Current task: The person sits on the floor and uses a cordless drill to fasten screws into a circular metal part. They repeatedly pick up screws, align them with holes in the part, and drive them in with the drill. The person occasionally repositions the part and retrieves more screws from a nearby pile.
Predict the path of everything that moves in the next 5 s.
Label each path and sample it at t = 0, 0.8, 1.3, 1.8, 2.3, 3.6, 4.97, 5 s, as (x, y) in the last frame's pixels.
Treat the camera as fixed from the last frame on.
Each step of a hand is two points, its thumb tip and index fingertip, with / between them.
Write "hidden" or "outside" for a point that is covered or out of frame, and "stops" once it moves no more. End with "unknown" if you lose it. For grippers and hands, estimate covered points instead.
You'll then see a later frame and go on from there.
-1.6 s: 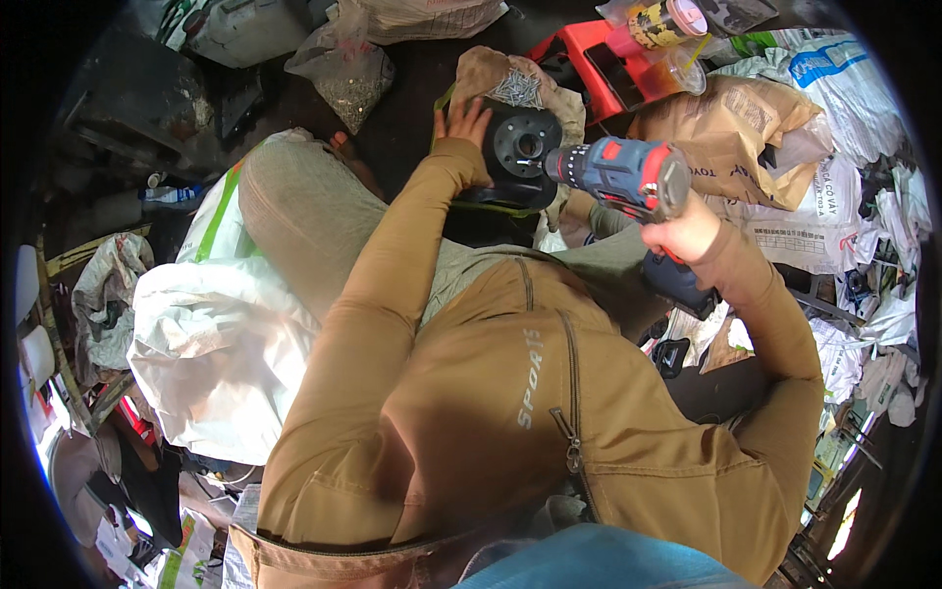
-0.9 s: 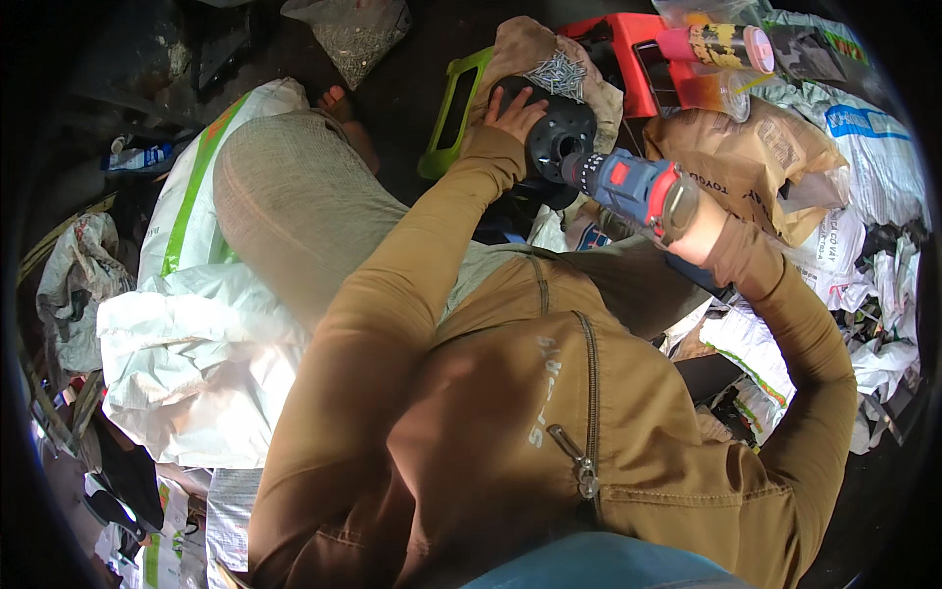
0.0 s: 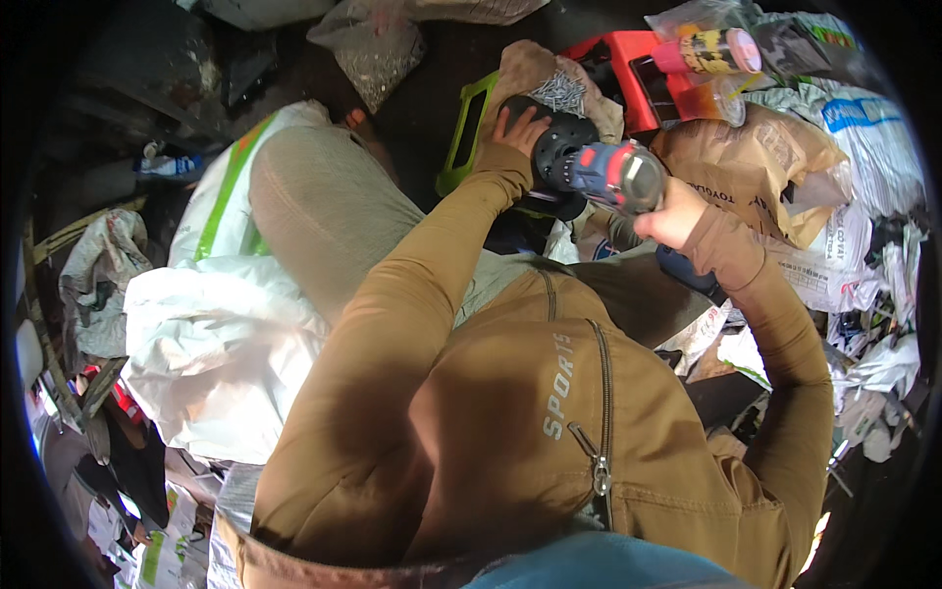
blue and red cordless drill: (611, 174) (699, 345) (633, 343) (642, 295) stops
black square base with round flange attached: (551, 155) (629, 212) (668, 153) (720, 296) (694, 298) hidden hidden hidden
left hand: (531, 156)/(548, 124) (598, 212)/(643, 189) (655, 170)/(673, 106) (700, 290)/(757, 273) (555, 180)/(578, 138) unknown
right hand: (636, 229)/(626, 202) (667, 380)/(674, 353) (620, 380)/(627, 336) (709, 319)/(705, 304) (681, 317)/(679, 322) (602, 123)/(598, 106) (546, 149)/(548, 156) (547, 148)/(550, 155)

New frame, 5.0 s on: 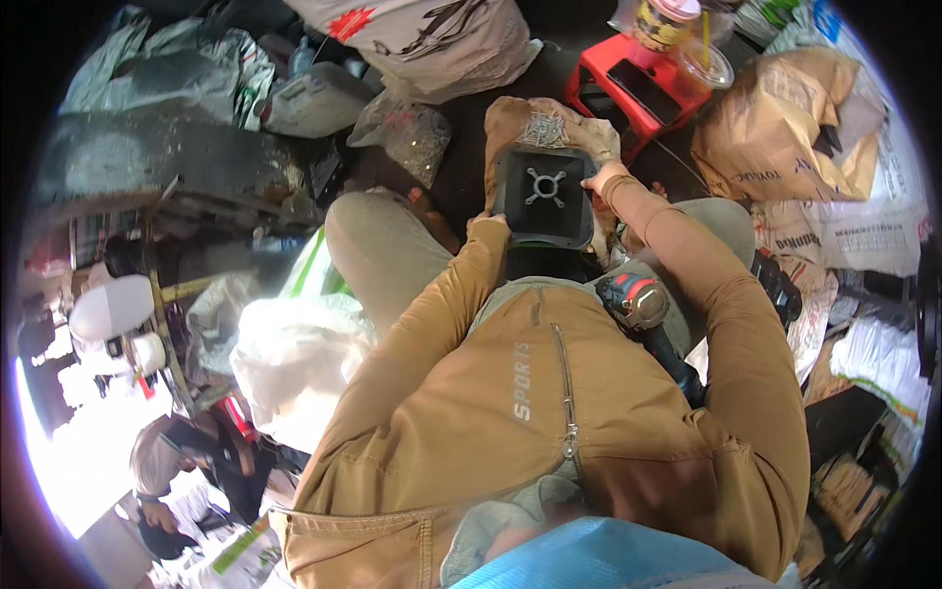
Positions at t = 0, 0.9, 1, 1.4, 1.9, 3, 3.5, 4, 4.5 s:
left hand: (503, 216)/(493, 212) (373, 292)/(371, 289) (385, 284)/(385, 283) (392, 281)/(393, 282) (372, 297)/(376, 297) (536, 191)/(536, 187) (526, 179)/(521, 179) (528, 176)/(525, 173) (527, 173)/(526, 172)
right hand: (574, 178)/(582, 184) (603, 132)/(608, 127) (604, 136)/(608, 131) (605, 137)/(606, 129) (610, 133)/(607, 123) (585, 189)/(576, 187) (565, 184)/(565, 182) stops

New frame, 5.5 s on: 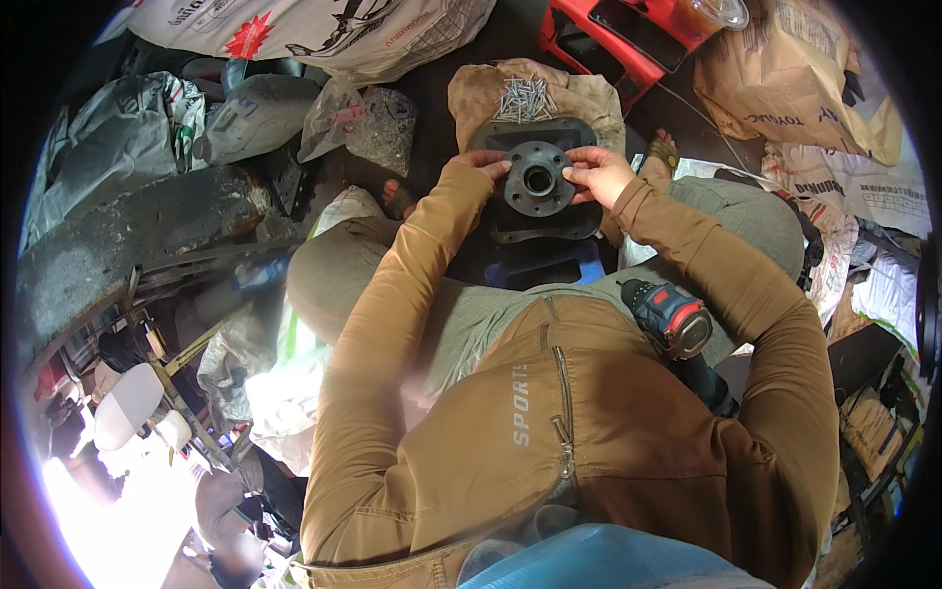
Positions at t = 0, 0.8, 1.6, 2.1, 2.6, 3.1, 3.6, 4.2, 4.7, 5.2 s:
blue and red cordless drill: (670, 317) (670, 317) (670, 317) (670, 317) (670, 317) (670, 317) (670, 317) (679, 334) (748, 403) (751, 393)
silver screw: hidden hidden hidden hidden hidden hidden hidden hidden (524, 94) (571, 199)
left hand: (513, 164)/(510, 158) (516, 173)/(510, 168) (519, 178)/(516, 173) (521, 179)/(518, 173) (518, 175)/(516, 169) (519, 176)/(515, 169) (475, 126)/(469, 115) (499, 79)/(501, 80) (520, 108)/(522, 103) (552, 201)/(562, 197)
right hand: (562, 170)/(558, 158) (568, 173)/(565, 158) (574, 174)/(570, 159) (576, 173)/(568, 160) (573, 174)/(569, 164) (572, 174)/(569, 164) (735, 205)/(720, 184) (684, 378)/(701, 341) (712, 397)/(716, 361) (723, 392)/(722, 376)

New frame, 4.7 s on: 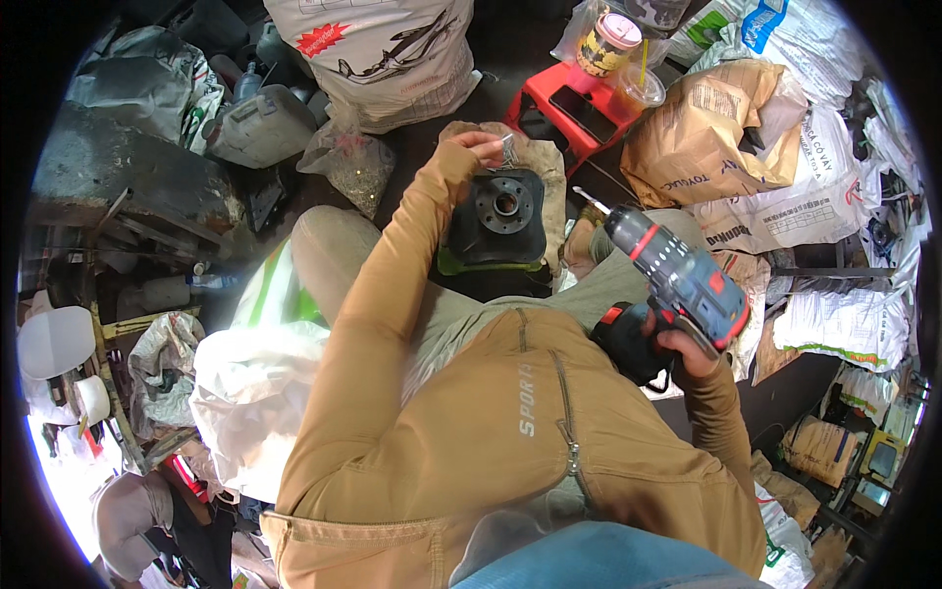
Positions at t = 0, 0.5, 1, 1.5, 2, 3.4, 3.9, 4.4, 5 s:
blue and red cordless drill: (689, 286) (688, 259) (693, 260) (673, 236) (667, 205) (576, 174) (574, 178) (559, 171) (702, 257)
silver screw: (503, 138) (539, 189) (549, 194) (542, 194) (538, 186) hidden hidden hidden hidden
left hand: (499, 147)/(500, 146) (527, 188)/(533, 189) (539, 196)/(544, 197) (530, 193)/(537, 196) (527, 197)/(529, 169) (528, 235)/(515, 179) (530, 235)/(516, 178) (528, 234)/(513, 177) (487, 162)/(479, 156)
right hand: (660, 335)/(656, 302) (668, 315)/(664, 305) (675, 312)/(674, 300) (674, 298)/(668, 259) (674, 272)/(665, 228) (599, 197)/(581, 183) (598, 193)/(587, 188) (595, 198)/(586, 180) (677, 321)/(681, 300)

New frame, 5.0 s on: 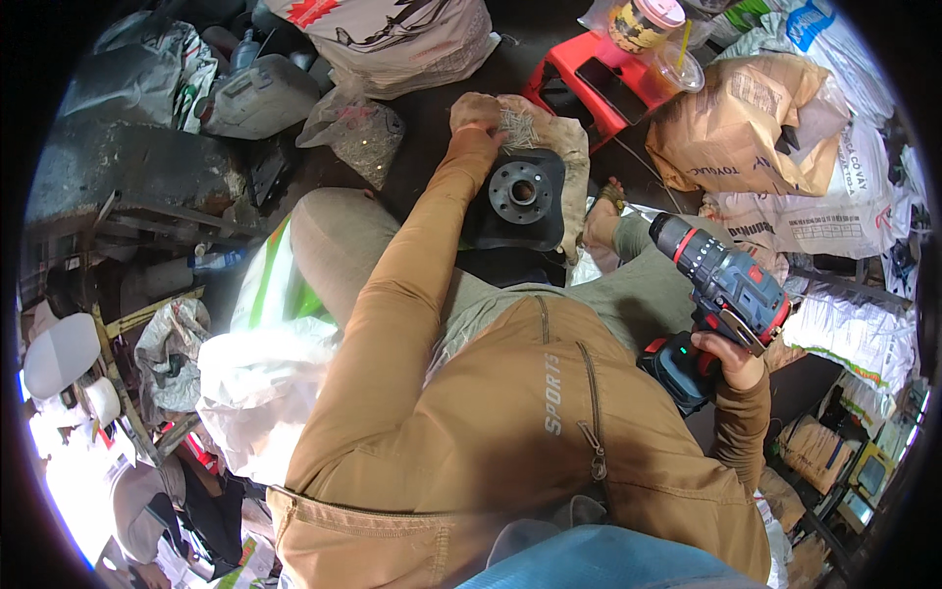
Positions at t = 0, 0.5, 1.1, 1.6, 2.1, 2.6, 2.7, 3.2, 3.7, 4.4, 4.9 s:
blue and red cordless drill: (732, 286) (720, 272) (665, 238) (676, 230) (672, 224) (594, 152) (577, 146) (566, 146) (576, 157) (562, 153) (726, 277)
black square plastic base: (515, 202) (515, 202) (515, 202) (515, 202) (515, 202) (513, 213) (514, 212) (516, 203) (496, 189) (485, 199) (519, 224)
silver screw: hidden (506, 115) (528, 188) (535, 184) (537, 186) hidden hidden hidden hidden hidden hidden
left hand: (505, 137)/(496, 130) (509, 126)/(503, 119) (517, 193)/(519, 181) (522, 189)/(525, 177) (522, 191)/(525, 178) (492, 181)/(517, 166) (486, 183)/(515, 165) (498, 200)/(515, 165) (533, 221)/(525, 165) (528, 218)/(518, 158) (496, 138)/(489, 132)
right hand: (694, 343)/(701, 323) (689, 328)/(690, 309) (650, 308)/(649, 267) (659, 302)/(663, 255) (662, 296)/(658, 248) (621, 205)/(608, 181) (607, 193)/(600, 176) (598, 185)/(586, 171) (587, 176)/(571, 166) (597, 195)/(586, 168) (698, 333)/(700, 314)

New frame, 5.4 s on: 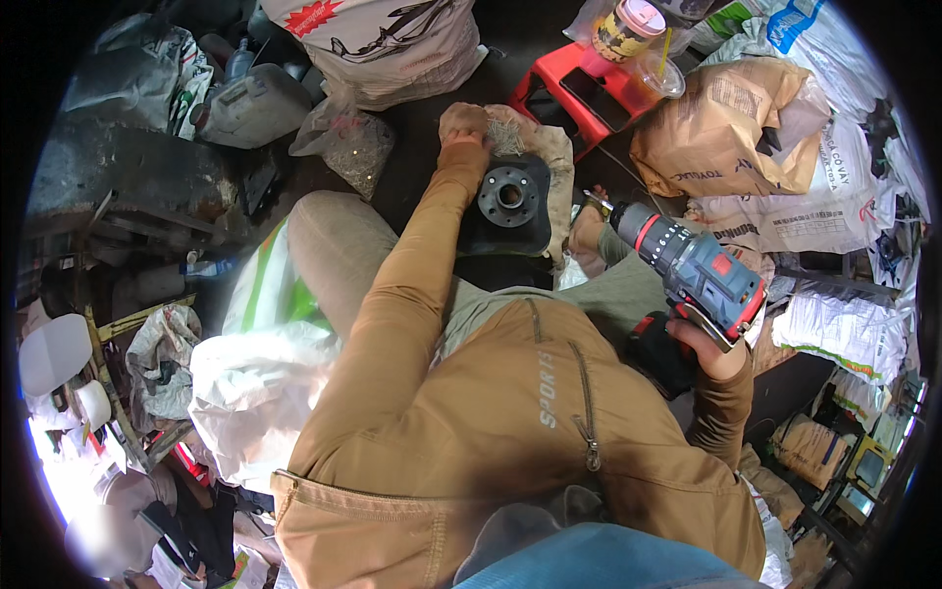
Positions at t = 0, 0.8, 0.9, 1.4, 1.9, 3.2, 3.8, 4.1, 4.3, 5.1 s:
blue and red cordless drill: (701, 272) (679, 273) (677, 260) (675, 249) (675, 246) (598, 206) (599, 217) (595, 221) (586, 221) (697, 313)
round black flange with holes: (509, 196) (509, 196) (509, 196) (509, 196) (509, 196) (518, 200) (530, 205) (533, 207) (528, 203) (504, 192)
left hand: (489, 146)/(478, 138) (490, 143)/(482, 135) (496, 142)/(485, 133) (513, 135)/(524, 145) (521, 145)/(533, 154) (520, 231)/(507, 171) (521, 224)/(510, 174) (522, 225)/(511, 174) (521, 227)/(510, 175) (473, 161)/(472, 154)
right hand: (672, 330)/(676, 310) (652, 332)/(660, 301) (649, 319)/(657, 285) (637, 308)/(649, 273) (644, 300)/(648, 278) (619, 243)/(607, 222) (610, 233)/(601, 226) (605, 238)/(605, 229) (590, 237)/(592, 225) (669, 363)/(669, 351)

